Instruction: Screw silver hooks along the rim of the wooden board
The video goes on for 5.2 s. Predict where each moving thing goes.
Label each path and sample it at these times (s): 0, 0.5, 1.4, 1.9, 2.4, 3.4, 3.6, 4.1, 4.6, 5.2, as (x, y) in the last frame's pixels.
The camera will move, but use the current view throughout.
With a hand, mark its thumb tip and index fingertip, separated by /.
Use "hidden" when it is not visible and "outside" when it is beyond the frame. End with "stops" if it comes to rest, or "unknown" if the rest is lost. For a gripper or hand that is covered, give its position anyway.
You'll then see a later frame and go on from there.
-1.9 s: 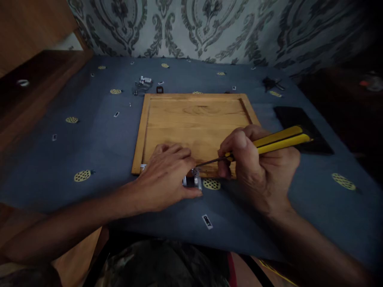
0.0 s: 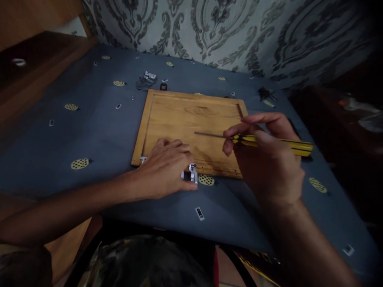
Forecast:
yellow and black screwdriver: (261, 143) (264, 135) (257, 142) (263, 141) (257, 144) (248, 139) (246, 137) (245, 136) (252, 139) (255, 140)
right hand: (244, 128)/(249, 126) (235, 137)/(242, 138) (221, 140)/(235, 151) (226, 136)/(239, 147) (213, 148)/(230, 149) (224, 148)/(224, 137) (229, 143)/(220, 135) (243, 136)/(232, 131) (242, 140)/(235, 134) (259, 134)/(247, 135)

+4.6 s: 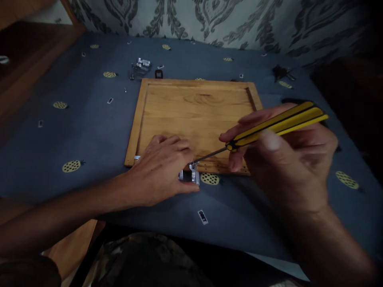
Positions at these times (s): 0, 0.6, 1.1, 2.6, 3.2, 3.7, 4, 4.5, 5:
yellow and black screwdriver: (268, 130) (272, 132) (278, 130) (282, 138) (263, 141) (289, 139) (271, 140) (266, 146) (295, 142)
right hand: (253, 133)/(243, 124) (280, 122)/(260, 125) (291, 118)/(256, 133) (251, 143)/(253, 133) (221, 141)/(245, 149) (256, 139)/(261, 148) (240, 132)/(257, 147) (226, 148)/(234, 155) (260, 143)/(261, 157)

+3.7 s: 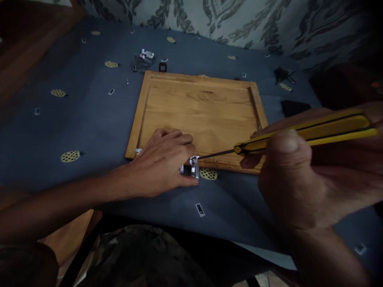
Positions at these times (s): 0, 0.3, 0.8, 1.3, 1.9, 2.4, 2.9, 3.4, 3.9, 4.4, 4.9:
yellow and black screwdriver: (293, 136) (277, 135) (273, 140) (300, 138) (277, 140) (270, 138) (302, 134) (278, 137) (275, 139) (302, 143) (279, 140)
right hand: (262, 134)/(265, 144) (247, 126)/(261, 143) (232, 142)/(239, 149) (266, 138)/(263, 153) (226, 138)/(243, 148) (222, 144)/(238, 153) (251, 132)/(261, 162) (226, 136)/(244, 154) (222, 143)/(237, 159) (234, 160)/(249, 136) (227, 138)/(240, 147)

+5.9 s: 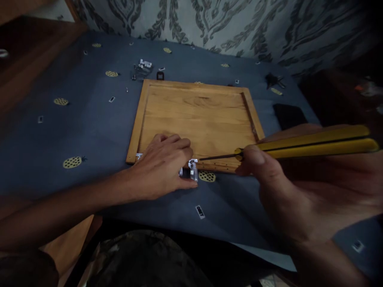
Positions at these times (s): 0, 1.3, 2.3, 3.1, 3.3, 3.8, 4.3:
yellow and black screwdriver: (297, 147) (255, 146) (259, 148) (270, 154) (258, 148) (281, 149) (272, 149)
right hand: (233, 142)/(256, 161) (214, 149)/(222, 159) (213, 149)/(226, 159) (219, 146)/(232, 161) (215, 144)/(229, 162) (239, 144)/(235, 146) (238, 146)/(229, 148)

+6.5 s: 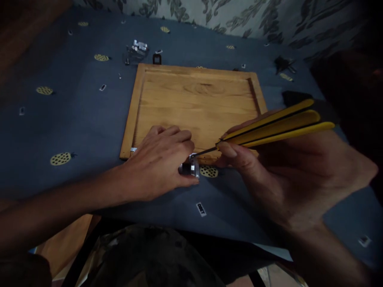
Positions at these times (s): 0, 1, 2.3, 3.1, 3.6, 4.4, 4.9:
yellow and black screwdriver: (271, 129) (270, 137) (258, 129) (263, 133) (266, 134) (289, 142) (306, 149)
left hand: (197, 173)/(187, 162) (194, 177)/(186, 162) (151, 131)/(153, 134) (198, 181)/(188, 156) (197, 179)/(187, 157) (198, 177)/(185, 166) (198, 176)/(188, 164)
right hand: (218, 139)/(235, 158) (226, 141)/(235, 151) (226, 134)/(242, 156) (231, 132)/(240, 155) (230, 133)/(243, 158) unknown

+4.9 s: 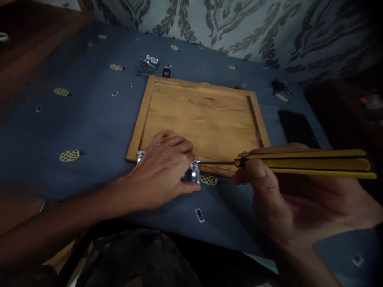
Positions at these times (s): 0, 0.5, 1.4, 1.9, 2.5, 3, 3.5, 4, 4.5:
yellow and black screwdriver: (296, 163) (279, 162) (297, 161) (311, 159) (275, 158) (269, 157) (328, 165) (283, 159) (276, 160)
right hand: (233, 156)/(241, 169) (227, 155)/(234, 173) unknown

